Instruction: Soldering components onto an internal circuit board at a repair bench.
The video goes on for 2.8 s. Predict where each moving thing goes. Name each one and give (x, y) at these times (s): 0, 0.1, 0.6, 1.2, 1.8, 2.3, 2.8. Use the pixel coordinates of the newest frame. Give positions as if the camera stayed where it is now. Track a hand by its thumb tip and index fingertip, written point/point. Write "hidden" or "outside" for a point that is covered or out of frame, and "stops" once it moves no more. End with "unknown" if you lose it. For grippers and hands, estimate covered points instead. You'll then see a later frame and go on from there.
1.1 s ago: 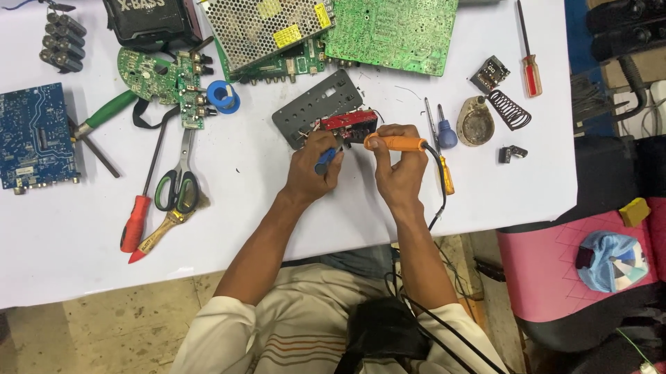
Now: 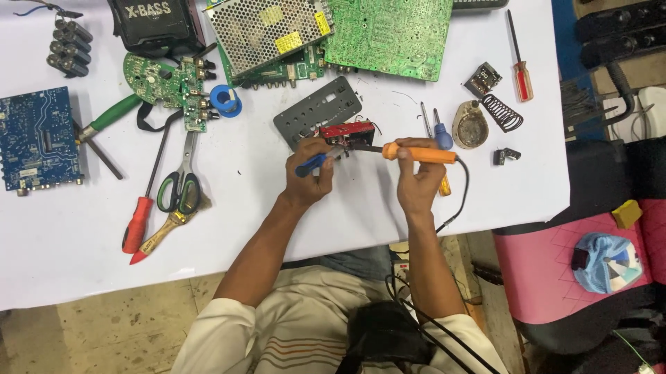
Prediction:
orange soldering iron: (408, 153) (436, 152) (455, 155) (565, 181) (528, 138) (519, 133) (519, 133)
blue and silver desoldering pump: (318, 160) (307, 160) (270, 176) (249, 183) (244, 184) (226, 167) (218, 154)
left hand: (329, 155)/(328, 150) (318, 155)/(317, 150) (278, 170)/(273, 165) (253, 179)/(247, 173) (247, 179)/(244, 174) (227, 168)/(217, 164) (223, 166)/(223, 168)
right hand: (402, 145)/(405, 147) (441, 144)/(432, 145) (461, 153)/(458, 147) (581, 187)/(574, 176) (537, 134)/(535, 132) (481, 161)/(489, 155) (351, 132)/(344, 120)

